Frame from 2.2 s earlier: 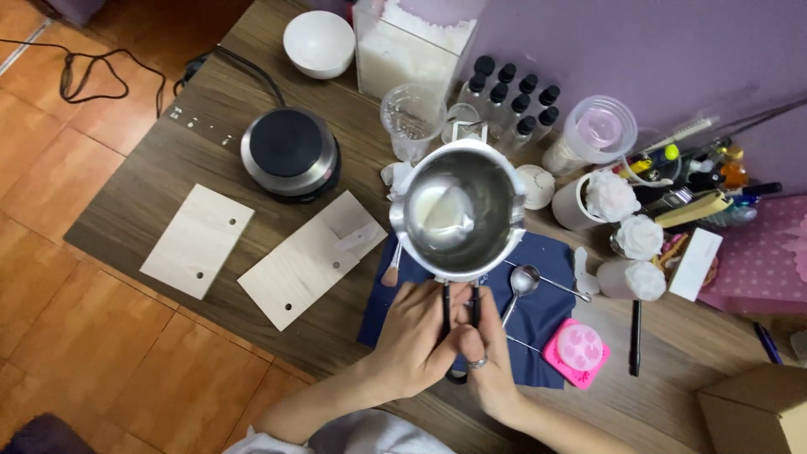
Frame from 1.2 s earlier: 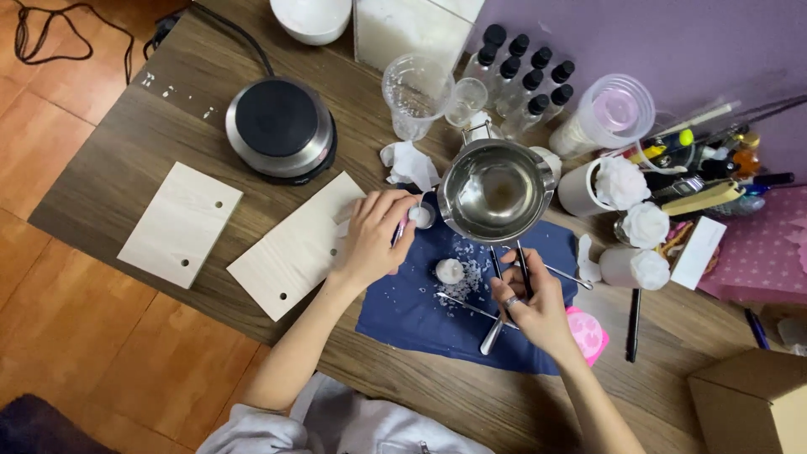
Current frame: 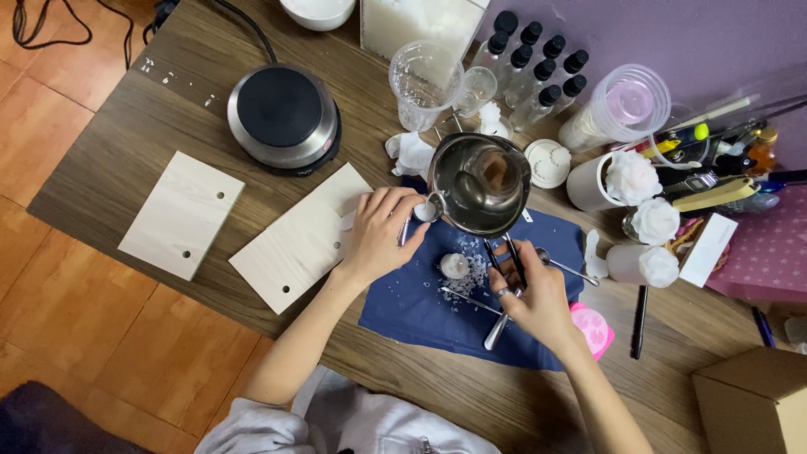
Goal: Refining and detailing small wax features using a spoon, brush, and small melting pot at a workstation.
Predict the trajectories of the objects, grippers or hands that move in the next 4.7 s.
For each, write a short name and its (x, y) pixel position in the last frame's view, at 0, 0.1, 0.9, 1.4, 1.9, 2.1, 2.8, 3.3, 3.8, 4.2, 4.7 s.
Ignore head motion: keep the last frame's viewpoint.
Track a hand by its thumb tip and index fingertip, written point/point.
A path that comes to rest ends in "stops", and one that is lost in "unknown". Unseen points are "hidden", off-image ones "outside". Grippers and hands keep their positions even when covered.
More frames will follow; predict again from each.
steel melting pot with black handle: (480, 184) (477, 185) (470, 185) (467, 185) stops

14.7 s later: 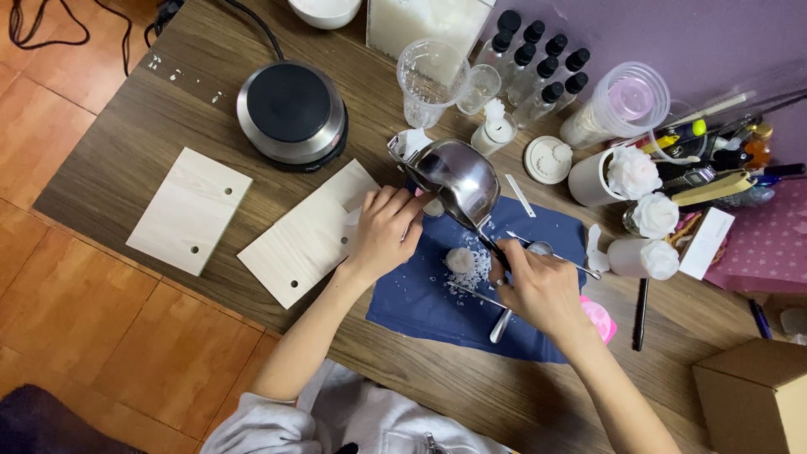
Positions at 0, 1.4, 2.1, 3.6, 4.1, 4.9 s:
steel melting pot with black handle: (454, 182) (455, 182) (517, 160) (394, 158) (391, 166) (391, 167)
left hand: (420, 212)/(432, 200) (416, 210)/(430, 196) (416, 207)/(429, 184) (314, 225)/(310, 179) (342, 250)/(331, 196) (337, 256)/(336, 201)
right hand: (505, 263)/(501, 258) (505, 263)/(502, 260) (522, 251)/(537, 238) (432, 270)/(444, 257) stops

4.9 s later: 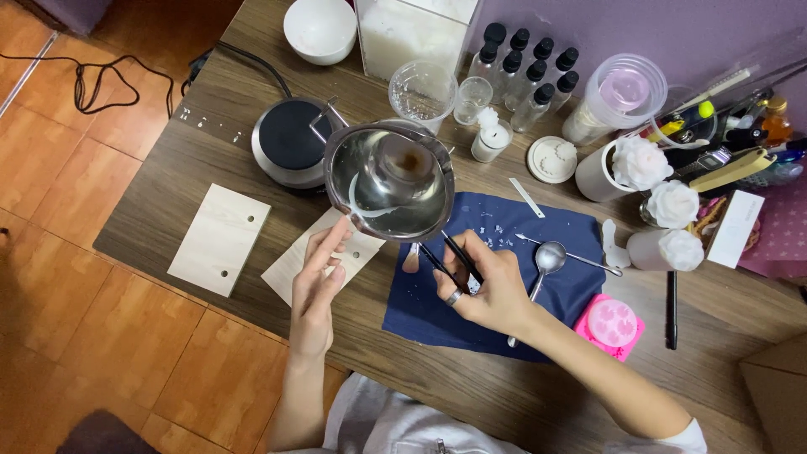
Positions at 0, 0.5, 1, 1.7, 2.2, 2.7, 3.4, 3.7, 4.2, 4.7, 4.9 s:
steel melting pot with black handle: (390, 182) (392, 180) (388, 177) (388, 177) (385, 178) (385, 178) (379, 180) (376, 183) (378, 190) (354, 228) (315, 257)
left hand: (344, 267)/(343, 218) (350, 267)/(343, 216) (360, 269)/(344, 213) (373, 266)/(348, 209) (375, 267)/(346, 211) (371, 265)/(341, 209) (381, 265)/(344, 211) (376, 262)/(335, 213) (372, 249)/(357, 218) (309, 223)/(301, 234) (292, 235)/(292, 233)
right hand: (437, 273)/(446, 265) (439, 273)/(448, 263) (435, 270)/(446, 261) (435, 272)/(445, 262) (432, 272)/(444, 261) (431, 272)/(443, 261) (425, 273)/(435, 265) (424, 275)/(432, 266) (426, 280)/(434, 268) (396, 311)/(401, 290) (368, 330)/(365, 308)

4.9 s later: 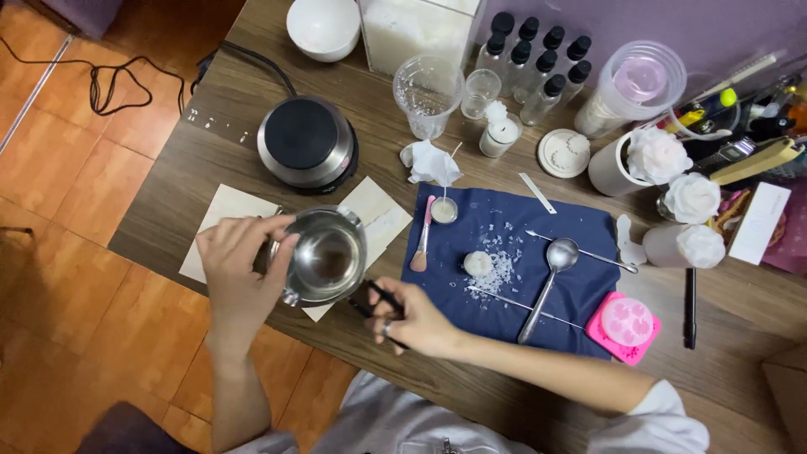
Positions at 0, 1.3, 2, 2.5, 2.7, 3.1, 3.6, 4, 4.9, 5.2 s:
steel melting pot with black handle: (320, 256) (208, 211) stops
translucent white plastic wick holder: (381, 223) (381, 223) hidden hidden hidden hidden hidden hidden (490, 202) (472, 193)
left hand: (296, 235)/(296, 234) (367, 246)/(365, 244) (442, 169)/(438, 156) (453, 166)/(445, 139) (451, 159)/(441, 144) (464, 171)/(460, 160) (455, 190)/(461, 176) (453, 201)/(459, 185) (450, 205)/(468, 188) (453, 202)/(455, 209)
right hand: (375, 329)/(371, 307) (346, 283)/(333, 264) (620, 234)/(631, 228) (575, 238)/(578, 235) (569, 237)/(569, 235) (572, 238)/(571, 236) (454, 275)/(456, 279) (385, 224)/(383, 233) (513, 203)/(511, 202) (495, 197)/(486, 193)

